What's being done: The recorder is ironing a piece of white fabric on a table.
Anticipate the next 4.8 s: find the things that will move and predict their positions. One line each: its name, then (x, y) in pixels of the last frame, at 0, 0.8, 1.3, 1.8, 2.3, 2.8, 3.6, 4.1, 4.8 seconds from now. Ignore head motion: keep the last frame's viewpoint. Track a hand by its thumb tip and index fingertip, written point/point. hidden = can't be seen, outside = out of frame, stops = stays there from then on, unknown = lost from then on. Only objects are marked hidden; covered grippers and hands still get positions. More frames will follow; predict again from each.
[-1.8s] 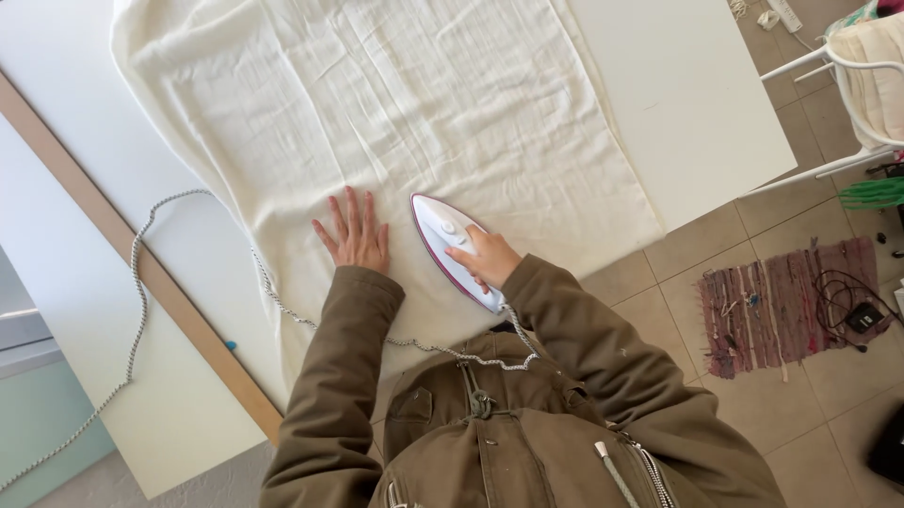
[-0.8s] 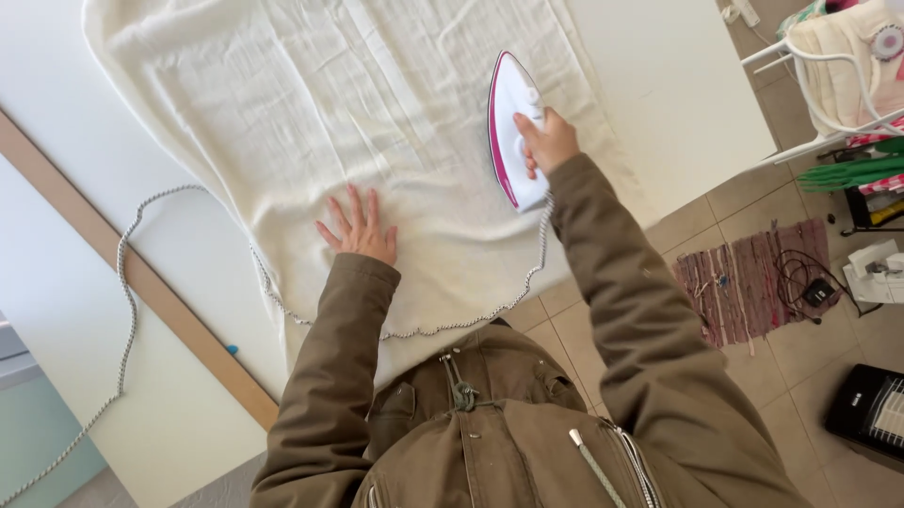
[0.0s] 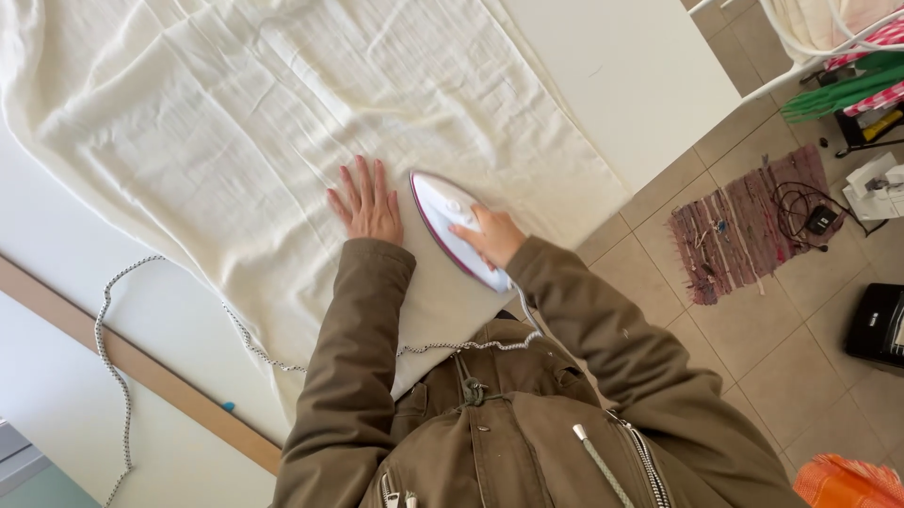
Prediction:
white and magenta iron: (456, 230) (467, 193) (491, 216) (508, 195) (528, 219) (561, 185) (500, 220) (428, 262) (363, 294)
left hand: (393, 192)/(377, 161) (387, 196)/(372, 163) (447, 200)/(429, 168) (447, 204)/(428, 170) (446, 202)/(428, 168) (444, 205)/(427, 172) (400, 237)/(373, 208) (348, 261)/(314, 239) (276, 302)/(230, 288)
right hand: (450, 230)/(464, 227) (463, 186)/(478, 196) (486, 203)/(494, 208) (507, 187)/(516, 199) (527, 202)/(533, 212) (561, 174)/(566, 190) (495, 209)/(504, 217) (420, 256)/(431, 250) (354, 301)/(373, 286)

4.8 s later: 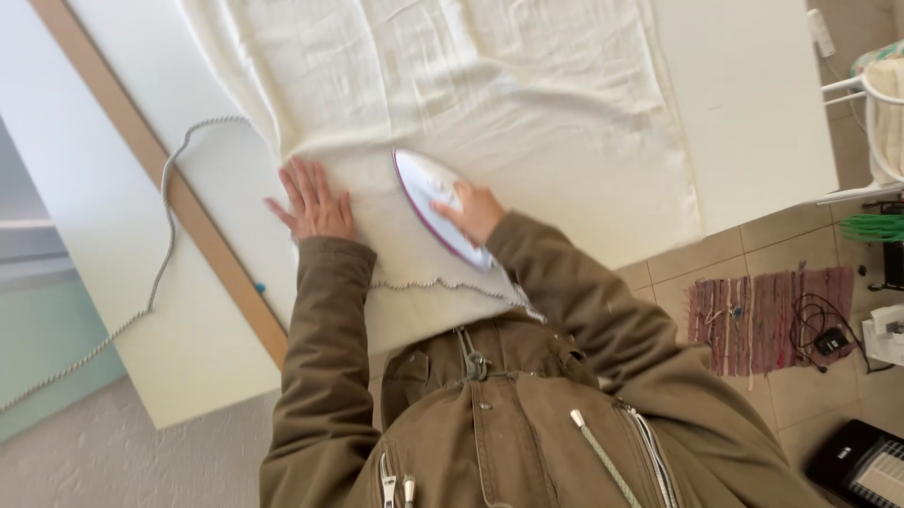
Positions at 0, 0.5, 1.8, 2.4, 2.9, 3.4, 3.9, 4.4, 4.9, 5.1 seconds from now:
white and magenta iron: (439, 207) (417, 197) (385, 230) (358, 191) (337, 187) (329, 194) (327, 174) (371, 159) (454, 139) (456, 167)
left hand: (346, 195)/(313, 163) (292, 205)/(282, 202) (288, 245)/(277, 245) (267, 160)/(245, 146) (257, 112)/(237, 93) (251, 102)/(229, 86) (250, 100)/(228, 85) (245, 103)/(223, 85) (358, 150)/(336, 112) (356, 145)/(334, 104)
right hand: (432, 208)/(449, 205) (407, 200)/(428, 199) (376, 232)/(396, 221) (343, 192)/(370, 186) (324, 193)/(345, 183) (310, 199)/(332, 182) (305, 179)/(328, 165) (361, 158)/(382, 150) (449, 131)/(464, 137) (451, 162)/(463, 164)

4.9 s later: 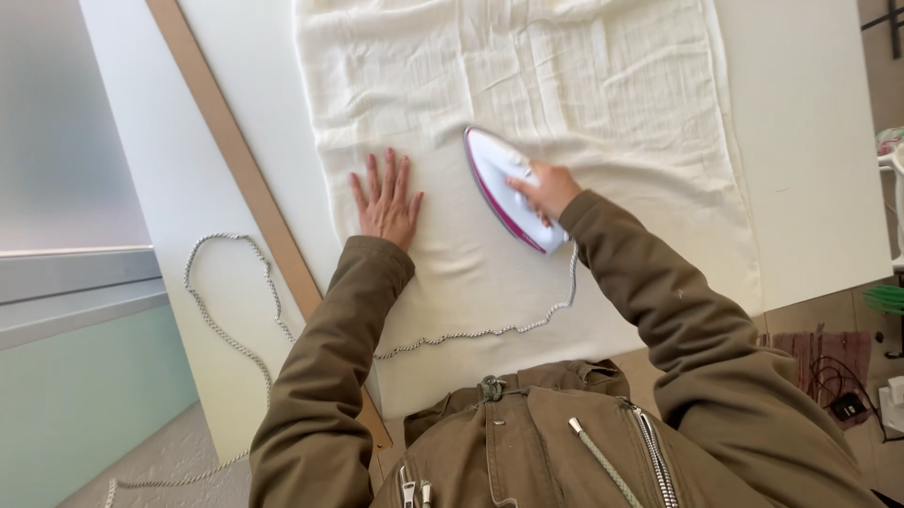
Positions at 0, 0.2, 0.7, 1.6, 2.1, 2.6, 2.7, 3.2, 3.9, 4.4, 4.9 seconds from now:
white and magenta iron: (511, 189) (513, 215) (573, 149) (564, 177) (563, 185) (566, 202) (588, 175) (613, 179) (551, 179) (519, 144) (501, 164)
left hand: (420, 192)/(404, 156) (420, 188)/(404, 150) (417, 198)/(397, 159) (499, 228)/(487, 189) (499, 226)/(486, 187) (501, 229)/(488, 191) (501, 229)/(488, 191) (501, 231)/(488, 191) (453, 199)/(430, 161) (408, 179)/(376, 145) (408, 173)/(375, 140)
right hand: (509, 182)/(520, 187) (509, 211)/(518, 212) (578, 129)/(583, 144) (564, 171)/(570, 179) (564, 168)/(571, 178) (567, 193)/(571, 185) (590, 161)/(593, 169) (619, 162)/(617, 174) (546, 167)/(553, 171) (511, 127)/(519, 138) (491, 154)/(505, 160)

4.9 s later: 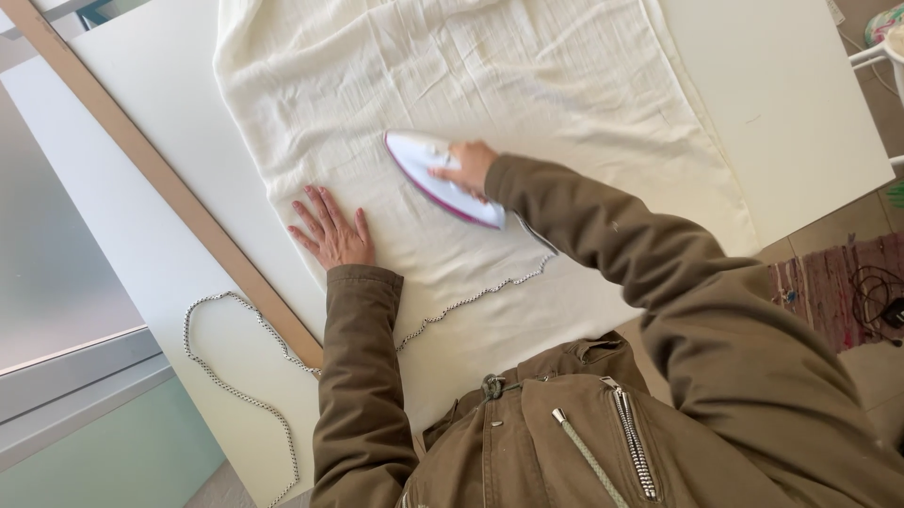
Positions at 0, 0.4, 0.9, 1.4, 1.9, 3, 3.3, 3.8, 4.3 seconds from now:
white and magenta iron: (444, 178) (450, 188) (471, 207) (433, 232) (385, 205) (322, 197) (277, 141) (305, 128) (337, 155)
left hand: (359, 209)/(318, 187) (357, 208)/(317, 187) (355, 211)/(316, 189) (354, 215)/(313, 192) (306, 222)/(275, 197) (372, 260)/(318, 237) (371, 258)/(315, 237) (322, 233)/(278, 208) (260, 165)/(233, 140)
right hand: (430, 172)/(448, 172) (439, 185)/(454, 180) (463, 205)/(479, 197) (423, 226)/(435, 209) (369, 203)/(378, 194) (308, 201)/(317, 187) (258, 143)/(280, 136) (281, 114)/(308, 120) (320, 147)/(341, 145)

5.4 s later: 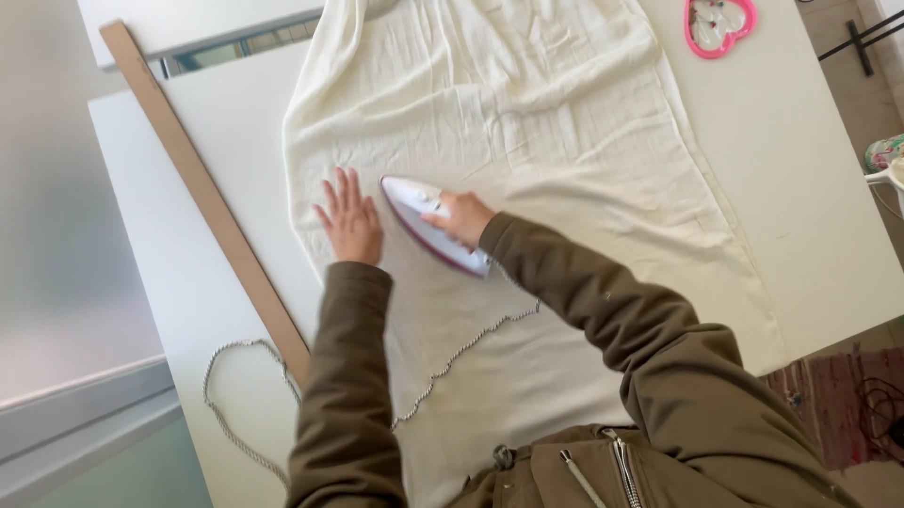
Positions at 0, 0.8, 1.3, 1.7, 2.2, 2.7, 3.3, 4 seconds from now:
white and magenta iron: (435, 223) (455, 168) (452, 182) (412, 180) (386, 178) (372, 166) (346, 194) (337, 234)
left hand: (368, 198)/(350, 169) (385, 197)/(365, 168) (380, 194)/(359, 166) (367, 194)/(347, 169) (354, 198)/(328, 172) (343, 202)/(313, 176) (337, 265)/(304, 254) (322, 272)/(325, 279)
right hand: (422, 217)/(438, 215) (446, 151)/(463, 162) (443, 169)/(456, 173) (398, 166)/(415, 169) (368, 166)/(388, 168) (352, 153)/(373, 159) (324, 186)/(347, 187) (317, 235)/(342, 225)

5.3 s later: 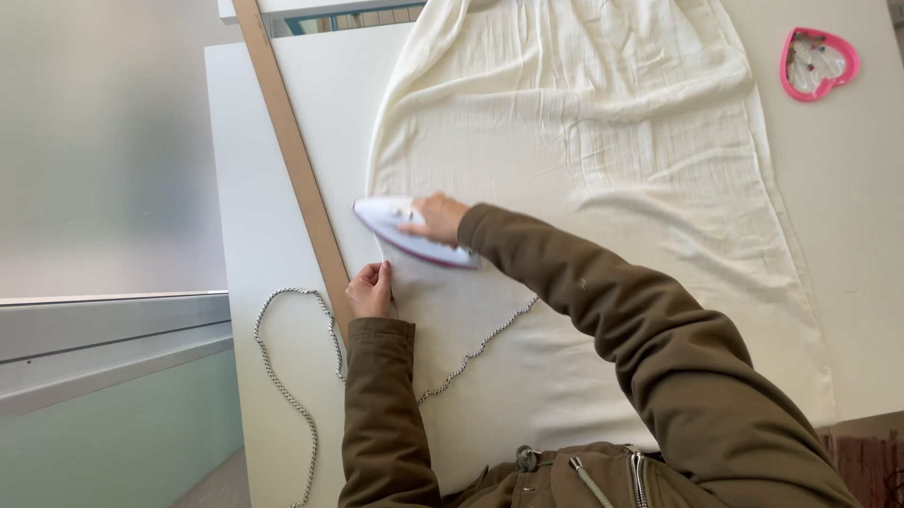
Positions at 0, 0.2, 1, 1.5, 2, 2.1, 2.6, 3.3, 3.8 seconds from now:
white and magenta iron: (414, 230) (428, 169) (530, 178) (597, 232) (616, 235) (616, 231) (613, 301) (730, 315) (667, 283)
left hand: (385, 261)/(389, 269) (386, 261)/(390, 268) (411, 266)/(389, 263) (496, 229)/(478, 199) (497, 233)/(480, 202) (497, 236)/(479, 205) (499, 233)/(481, 203) (483, 237)/(460, 208) (569, 449)/(573, 397)
right hand: (397, 228)/(416, 219) (412, 152)/(431, 163) (523, 157)/(538, 173) (595, 218)/(601, 233) (609, 222)/(615, 235) (619, 209)/(625, 225) (615, 282)/(620, 287) (737, 297)/(736, 312) (713, 309)/(687, 307)

